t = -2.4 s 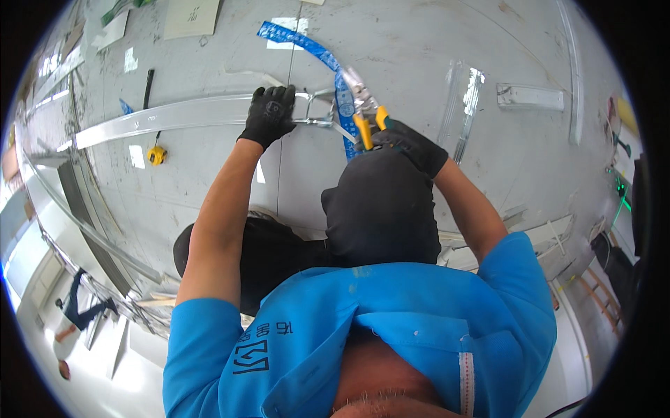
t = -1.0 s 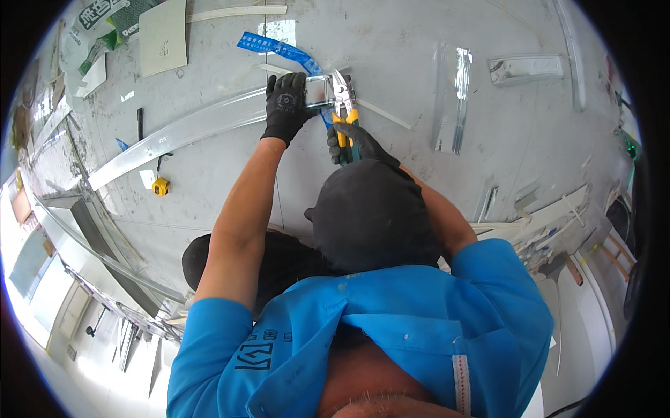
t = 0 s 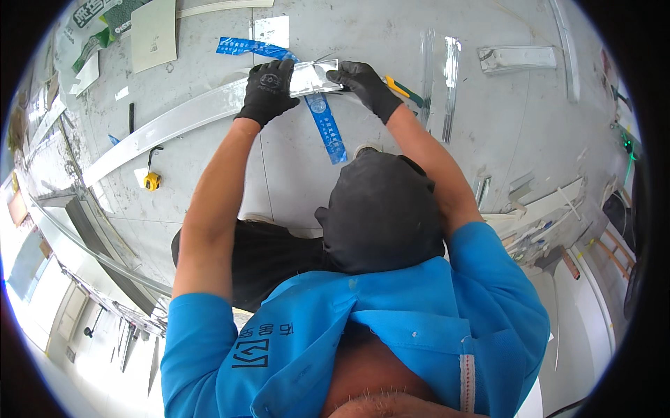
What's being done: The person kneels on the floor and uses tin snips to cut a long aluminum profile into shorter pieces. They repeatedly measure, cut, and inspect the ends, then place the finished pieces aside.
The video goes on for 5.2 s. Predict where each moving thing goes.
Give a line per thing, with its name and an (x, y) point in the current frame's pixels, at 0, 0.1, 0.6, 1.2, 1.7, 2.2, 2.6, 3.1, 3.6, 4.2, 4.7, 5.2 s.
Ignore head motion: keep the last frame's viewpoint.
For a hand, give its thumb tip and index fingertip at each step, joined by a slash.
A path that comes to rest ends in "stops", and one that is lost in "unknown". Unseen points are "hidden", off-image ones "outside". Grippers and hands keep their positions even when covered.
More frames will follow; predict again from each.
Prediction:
long aluminum profile with notched end: (199, 111) (194, 113) (182, 115) (165, 123) (139, 131) (101, 180) (128, 168) (133, 164) (131, 162) (163, 63) (276, 34) (284, 11)
left hand: (294, 100)/(290, 61) (293, 101)/(288, 58) (289, 102)/(284, 48) (286, 112)/(282, 44) (267, 121)/(259, 35) (268, 134)/outside (302, 133)/(284, 18) (310, 150)/(305, 32) (307, 140)/(310, 39) (243, 73)/outside (312, 19)/outside (272, 61)/outside
right hand: (325, 78)/(327, 75) (329, 72)/(323, 71) (339, 68)/(323, 66) (331, 66)/(311, 68) (331, 75)/(291, 76) (317, 99)/(282, 62) (309, 118)/(279, 78) (309, 126)/(271, 82) (305, 122)/(275, 84) (396, 66)/(350, 27) (404, 31)/outside (545, 63)/(520, 6)

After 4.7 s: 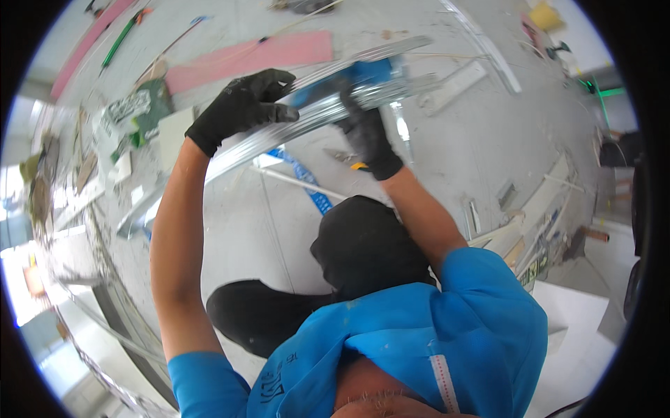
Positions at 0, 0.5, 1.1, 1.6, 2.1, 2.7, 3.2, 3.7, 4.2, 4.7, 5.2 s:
long aluminum profile with notched end: (267, 134) (269, 119) (273, 108) (315, 77) (334, 76) (326, 82) (306, 87) (282, 121) (293, 145) (515, 117) hidden
left hand: (285, 119)/(282, 84) (269, 155)/(237, 106) (234, 172)/(216, 133) (231, 169)/(228, 133) (232, 172)/(229, 143) (223, 165)/(208, 165) (253, 144)/(244, 131) (294, 126)/(293, 104) (267, 178)/(260, 149) (500, 199)/(482, 121) unknown
right hand: (340, 111)/(333, 84) (429, 76)/(404, 50) (435, 2)/outside (441, 19)/(412, 9) (515, 37)/(482, 5) (507, 46)/(491, 32) (347, 191)/(343, 151) (344, 259)/(339, 243) (352, 315)/(359, 322) (409, 305)/(431, 268) unknown

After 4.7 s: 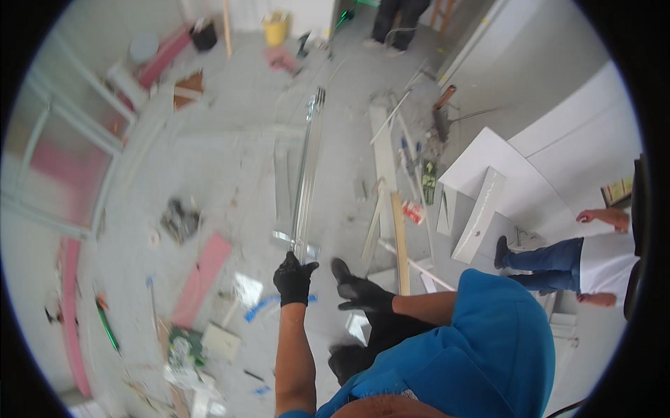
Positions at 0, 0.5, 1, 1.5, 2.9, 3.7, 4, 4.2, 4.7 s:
long aluminum profile with notched end: (300, 235) (351, 101) (337, 19) outside outside outside outside (322, 12) (329, 45)
left hand: (320, 263)/(295, 254) (368, 121)/(338, 85) (316, 94)/(286, 69) (310, 43)/(293, 31) outside (324, 17)/(312, 14) (354, 77)/(330, 75) (388, 87)/(363, 87) (377, 59)/(360, 58)
right hand: (341, 304)/(339, 287) (328, 138)/(321, 122) outside outside outside outside outside outside (313, 50)/(310, 53)

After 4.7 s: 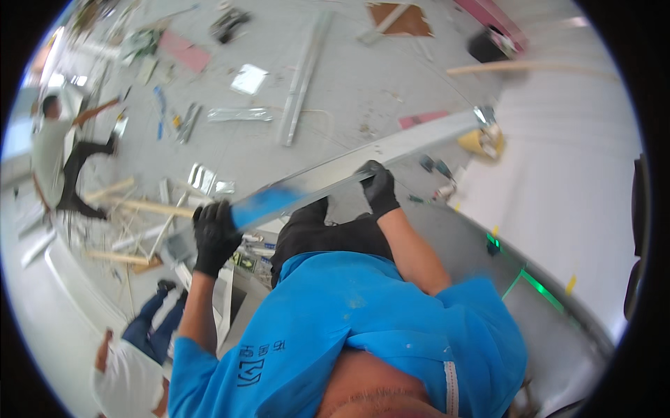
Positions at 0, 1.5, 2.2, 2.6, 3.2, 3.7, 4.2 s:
long aluminum profile with notched end: (325, 178) (345, 94) (339, 90) (339, 90) hidden hidden hidden
left hand: (237, 224)/(227, 198) (296, 192)/(280, 180) (195, 159)/(196, 161) (141, 189)/(146, 194) (90, 169)/(95, 172) (102, 170)/(103, 173) (92, 181)/(93, 179)
right hand: (374, 163)/(372, 159) (367, 112)/(362, 111) (319, 91)/(321, 96) (204, 70)/(208, 73) (133, 80)/(138, 81) (100, 122)/(107, 117) (108, 153)/(113, 148)

